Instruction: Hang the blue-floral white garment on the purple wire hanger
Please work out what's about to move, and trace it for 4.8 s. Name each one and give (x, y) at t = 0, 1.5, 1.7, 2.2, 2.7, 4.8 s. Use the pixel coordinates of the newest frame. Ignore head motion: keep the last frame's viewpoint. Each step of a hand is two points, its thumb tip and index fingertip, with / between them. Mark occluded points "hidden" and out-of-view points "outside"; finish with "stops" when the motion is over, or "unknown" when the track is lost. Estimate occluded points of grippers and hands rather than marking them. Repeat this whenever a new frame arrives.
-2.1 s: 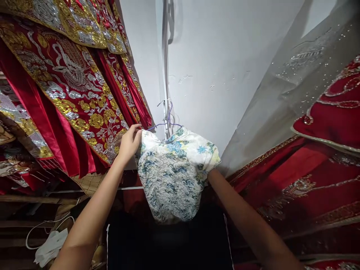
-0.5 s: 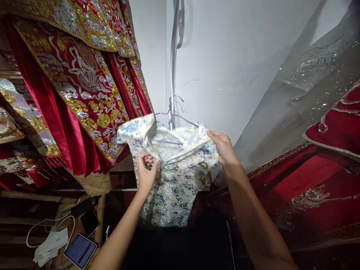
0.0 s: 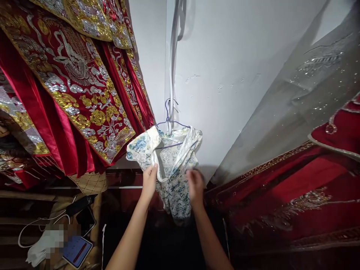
blue-floral white garment: (172, 171) (170, 164) (169, 168) (171, 171) (171, 172) (180, 175)
purple wire hanger: (169, 130) (169, 130) (169, 130) (169, 130) (169, 130) (181, 130)
left hand: (157, 165)/(159, 172) (173, 181)/(175, 180) (170, 180)/(174, 176) (167, 139)/(167, 137) (167, 137)/(169, 135) (150, 136)/(151, 137)
right hand: (184, 170)/(180, 167) (172, 186)/(171, 183) (171, 184)/(170, 184) (169, 192)/(171, 195) (178, 141)/(176, 131) (223, 160)/(225, 170)

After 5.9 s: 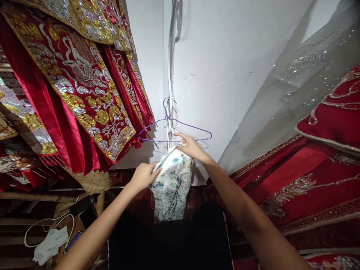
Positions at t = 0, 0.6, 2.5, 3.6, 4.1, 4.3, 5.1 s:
blue-floral white garment: (172, 182) (171, 170) (177, 170) (166, 166) (168, 169) (162, 167) (173, 160)
purple wire hanger: (172, 129) (172, 129) (171, 124) (185, 123) (173, 125) stops
left hand: (163, 171)/(159, 175) (137, 142)/(139, 146) (149, 132)/(148, 137) (139, 142)/(148, 145) (151, 172)/(149, 169) (156, 175)/(155, 170) (174, 183)/(174, 187)
right hand: (179, 149)/(173, 142) (190, 145)/(187, 145) (221, 132)/(200, 134) (200, 147)/(207, 126) (189, 160)/(189, 158) (168, 177)/(168, 184) (176, 164)/(181, 170)

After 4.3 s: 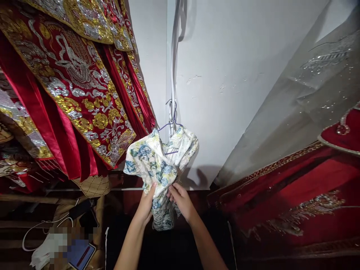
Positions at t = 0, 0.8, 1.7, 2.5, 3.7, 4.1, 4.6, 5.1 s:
blue-floral white garment: (162, 173) (174, 166) (170, 166) (183, 163) (173, 185) (166, 177) (175, 174) (187, 176)
purple wire hanger: (172, 133) (172, 133) (172, 133) (172, 133) (172, 133) (172, 133) (186, 135) (177, 124)
left hand: (155, 182)/(155, 175) (175, 191)/(175, 195) (171, 142)/(172, 143) (153, 160)/(154, 159) (164, 193)/(161, 195) (140, 163)/(139, 167) (152, 136)/(158, 131) (151, 135)/(150, 131)
right hand: (169, 184)/(168, 191) (177, 171)/(182, 178) (175, 144)/(177, 151) (182, 172)/(186, 181) (182, 145)/(178, 139) (195, 155)/(189, 152) (206, 159)/(207, 139) (215, 140)/(208, 142)

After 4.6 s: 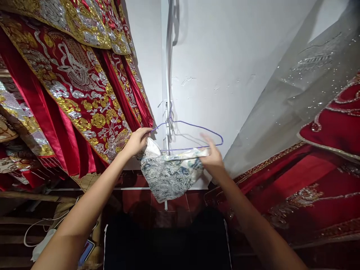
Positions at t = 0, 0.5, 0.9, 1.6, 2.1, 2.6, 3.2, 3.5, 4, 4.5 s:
blue-floral white garment: (170, 171) (181, 174) (174, 170) (146, 192) (162, 168) (172, 172) (159, 164) (156, 168) (158, 168) (171, 159)
purple wire hanger: (177, 133) (170, 124) (170, 118) (148, 162) (155, 119) (164, 131) stops
left hand: (148, 135)/(154, 131) (147, 134)/(147, 130) (143, 128)/(143, 129) (152, 161)/(147, 169) (142, 145)/(133, 140) (155, 159)/(154, 162) (160, 174)/(161, 173) (160, 173)/(161, 173) (158, 174)/(160, 172) (169, 184)/(171, 184)
right hand: (200, 157)/(201, 138) (208, 139)/(201, 141) (218, 133)/(213, 135) (186, 165)/(183, 154) (195, 125)/(193, 129) (213, 157)/(214, 154) (166, 177)/(165, 181) (163, 178)/(163, 184) (164, 180)/(165, 185) (168, 165)/(170, 172)

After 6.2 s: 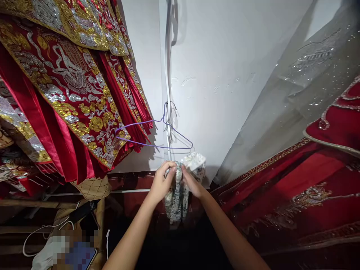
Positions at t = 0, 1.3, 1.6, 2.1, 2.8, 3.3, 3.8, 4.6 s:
blue-floral white garment: (180, 187) (161, 172) (164, 172) (180, 176) (174, 168) (158, 206) (158, 175) (158, 170)
purple wire hanger: (159, 133) (174, 137) (171, 134) (168, 127) (162, 120) (147, 151) (177, 133) (168, 131)
left hand: (173, 167)/(175, 168) (144, 142)/(145, 141) (147, 132)/(151, 130) (150, 129)/(149, 126) (145, 132)/(145, 130) (157, 147)/(163, 144) unknown

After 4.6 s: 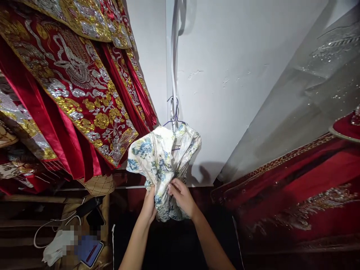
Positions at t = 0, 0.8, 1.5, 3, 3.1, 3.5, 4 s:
blue-floral white garment: (163, 169) (164, 171) (180, 162) (177, 161) (181, 160) (189, 187) (182, 182)
left hand: (154, 183)/(157, 179) (163, 194)/(162, 185) (176, 188)/(177, 191) (137, 155)/(139, 161) (149, 159)/(149, 166) (178, 161)/(180, 163) (168, 185)/(165, 190)
right hand: (171, 183)/(172, 189) (174, 179)/(172, 185) (174, 184)/(173, 193) (181, 173)/(180, 180) (182, 178)/(181, 186) (184, 169)/(179, 164) (184, 143)/(180, 140)

